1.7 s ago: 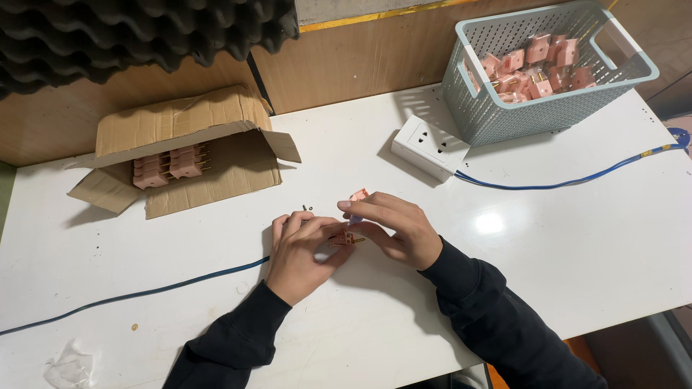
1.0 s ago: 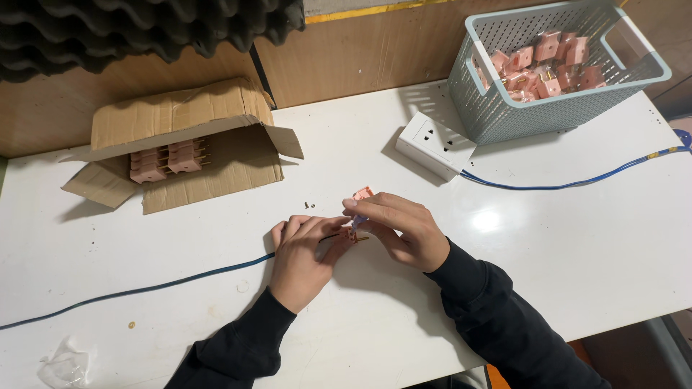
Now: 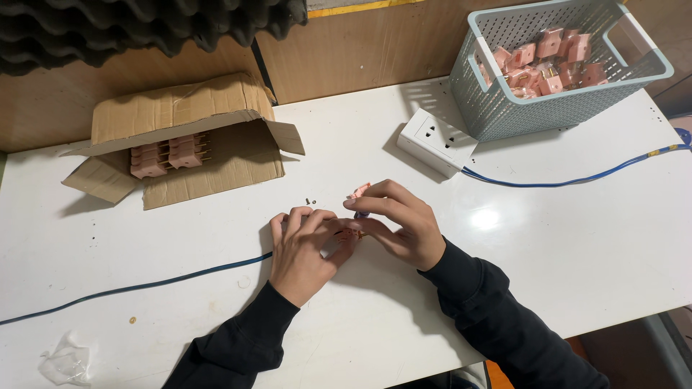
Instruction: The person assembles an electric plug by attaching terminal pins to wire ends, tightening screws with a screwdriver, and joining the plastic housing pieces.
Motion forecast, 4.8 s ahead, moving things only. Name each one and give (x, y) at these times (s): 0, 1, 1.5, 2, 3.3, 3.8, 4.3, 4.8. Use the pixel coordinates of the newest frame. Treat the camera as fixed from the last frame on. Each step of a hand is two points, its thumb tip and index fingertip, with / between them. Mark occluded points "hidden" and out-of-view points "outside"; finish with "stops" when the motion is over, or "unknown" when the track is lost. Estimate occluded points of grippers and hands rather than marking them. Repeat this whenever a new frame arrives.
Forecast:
pink plug housing cover: (361, 190) (361, 190) (361, 190) (361, 190) (354, 217) (323, 229) (311, 230) (317, 237)
clear-handled screwdriver: (360, 215) (363, 211) (365, 211) (364, 213) (377, 172) stops
left hand: (354, 240)/(346, 232) (361, 239)/(346, 236) (360, 238)/(346, 235) (357, 239)/(348, 231) (339, 207)/(340, 222) (336, 254)/(332, 219) (334, 243)/(332, 217) (336, 242)/(332, 226)
right hand: (350, 219)/(343, 202) (359, 215)/(345, 194) (366, 204)/(349, 184) (360, 216)/(351, 195) (358, 217)/(347, 192) (346, 242)/(342, 219) (347, 245)/(343, 235) (348, 247)/(338, 229)

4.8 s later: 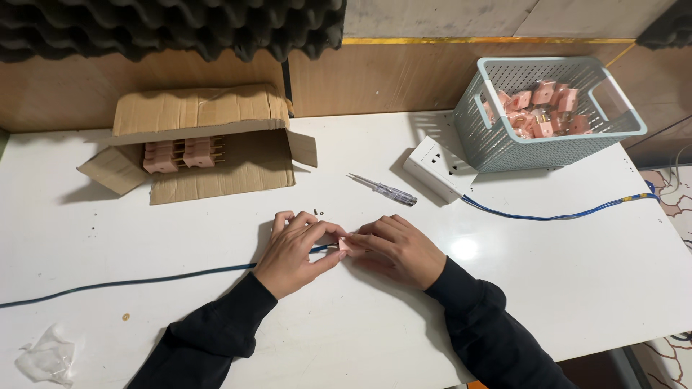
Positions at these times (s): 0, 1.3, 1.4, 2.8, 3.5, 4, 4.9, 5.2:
pink two-pin plug body: (348, 247) (336, 254) (338, 257) (304, 216) (297, 203) (309, 210) (305, 210) (303, 207)
pink plug housing cover: (347, 243) (327, 253) (332, 256) hidden hidden hidden hidden hidden
dark blue power cable: (146, 281) (121, 291) (124, 290) (102, 300) (97, 298) (107, 292) (100, 297) (95, 296)
tiny metal nut: (322, 213) (350, 223) (344, 246) hidden hidden hidden hidden hidden
left hand: (344, 253)/(341, 237) (321, 248)/(316, 261) (322, 250)/(319, 264) (294, 215)/(299, 215) (298, 216)/(292, 202) (310, 228)/(306, 210) (306, 222)/(299, 208) (307, 221)/(296, 205)
right hand: (355, 259)/(348, 241) (348, 225)/(351, 226) (342, 249)/(347, 245) (337, 217)/(332, 208) (322, 213)/(325, 210) (316, 220)/(319, 215) (390, 196)/(396, 180) (386, 208)/(387, 196)

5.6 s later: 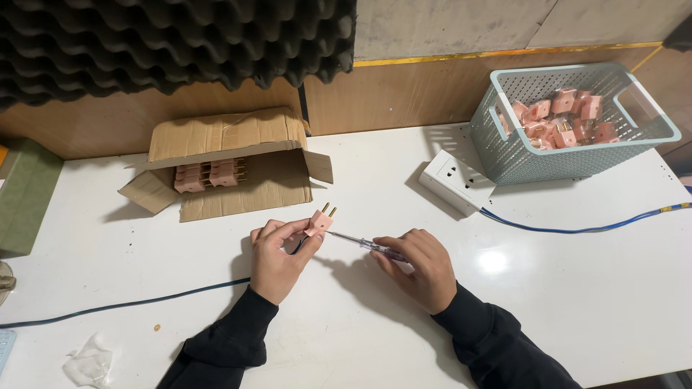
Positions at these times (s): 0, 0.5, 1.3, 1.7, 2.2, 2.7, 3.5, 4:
pink two-pin plug body: (319, 224) (320, 226) (322, 225) (323, 225) (325, 226) (320, 225) (326, 240) (331, 258)
clear-handled screwdriver: (368, 244) (367, 247) (364, 249) (364, 249) (362, 249) (363, 243) (364, 249) (368, 260)
dark blue power cable: (141, 303) (138, 301) (146, 300) (149, 298) (151, 297) (151, 297) (133, 309) (122, 313)
left hand: (321, 239)/(310, 222) (324, 239)/(314, 223) (327, 239)/(314, 224) (329, 240)/(319, 228) (330, 240)/(320, 227) (325, 238)/(313, 228) (322, 244)/(313, 248) (314, 258)/(315, 264)
right hand: (376, 251)/(376, 242) (373, 254)/(374, 245) (369, 256)/(371, 248) (371, 257)/(370, 248) (371, 257)/(368, 249) (373, 254)/(369, 241) (372, 256)/(369, 255) (373, 264)/(362, 261)

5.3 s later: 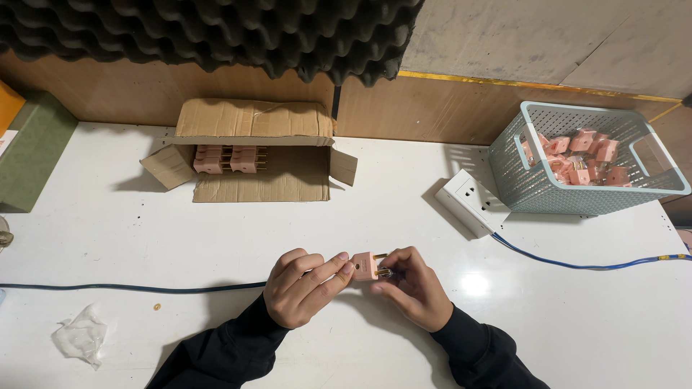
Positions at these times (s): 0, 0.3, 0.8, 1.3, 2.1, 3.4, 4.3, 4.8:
pink two-pin plug body: (364, 267) (364, 267) (359, 262) (357, 260) (354, 256) (350, 240) (335, 228) (340, 231)
clear-handled screwdriver: (385, 272) (386, 268) (386, 268) (384, 269) (383, 274) (376, 267) (408, 222) (410, 225)
dark blue power cable: (149, 289) (149, 290) (150, 290) (152, 290) (150, 290) (155, 290) (170, 297) (165, 290)
left hand: (344, 267)/(348, 267) (345, 264)/(346, 269) (343, 258)/(341, 266) (343, 257)/(343, 264) (342, 253)/(341, 262) (343, 245)/(336, 255) (342, 240)/(341, 214) (349, 247)/(351, 219)
right hand: (377, 286)/(387, 269) (391, 273)/(378, 268) (383, 276)/(379, 264) (384, 275)/(388, 270) (380, 282)/(387, 279) (376, 277)/(389, 283) (416, 232)/(416, 217) (459, 218)/(498, 188)

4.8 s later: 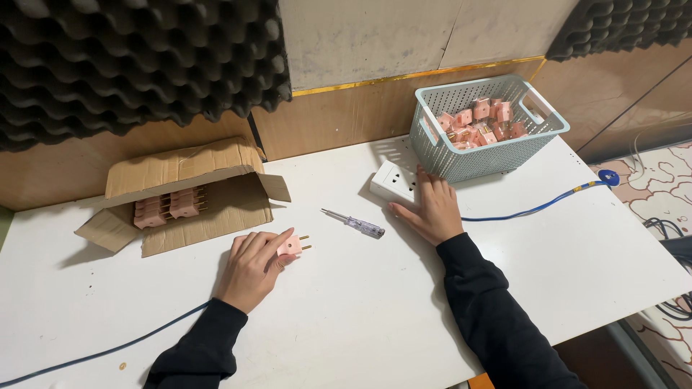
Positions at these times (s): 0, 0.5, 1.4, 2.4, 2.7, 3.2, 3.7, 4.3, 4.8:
pink two-pin plug body: (290, 246) (271, 234) (301, 261) (312, 267) (313, 263) (318, 266) stops
clear-handled screwdriver: (356, 224) (356, 224) (356, 224) (356, 224) (356, 224) (356, 224) (301, 216) (298, 223) (295, 205)
white socket box with blue lead: (399, 185) (373, 215) (324, 272) (327, 281) (326, 280) (333, 270) stops
dark blue power cable: (121, 347) (117, 350) (86, 344) (110, 350) (112, 350) (139, 335) stops
left hand: (294, 257)/(292, 232) (275, 243)/(269, 222) (302, 270)/(306, 253) (317, 277)/(310, 252) (316, 280)/(307, 257) (264, 233)/(264, 233) (271, 235)/(268, 237) (273, 239)/(272, 226) (267, 236)/(266, 238)
right hand: (392, 204)/(418, 168) (369, 242)/(381, 192) (330, 296)/(328, 246) (334, 265)/(312, 259) (337, 267)/(310, 258) (360, 212)/(358, 194) (358, 230)/(358, 217) (354, 224)/(354, 216) (348, 217)/(348, 210)

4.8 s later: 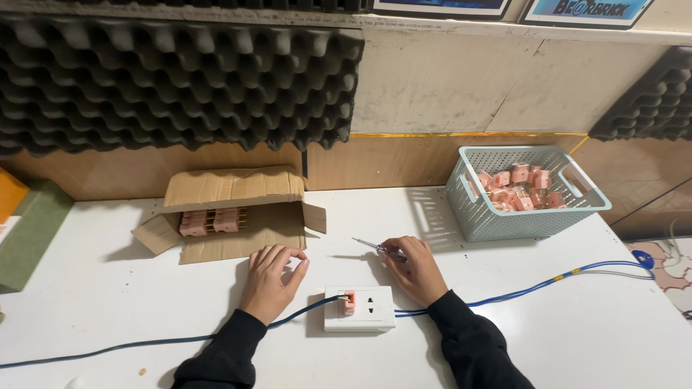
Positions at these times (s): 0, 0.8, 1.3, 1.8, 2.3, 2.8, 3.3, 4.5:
clear-handled screwdriver: (382, 249) (371, 259) stops
left hand: (304, 263)/(302, 264) (308, 270)/(311, 272) (306, 271)/(310, 252) (316, 275)/(313, 266) (315, 275)/(312, 267) (314, 276)/(313, 264) (314, 277)/(314, 264) (314, 276)/(312, 255)

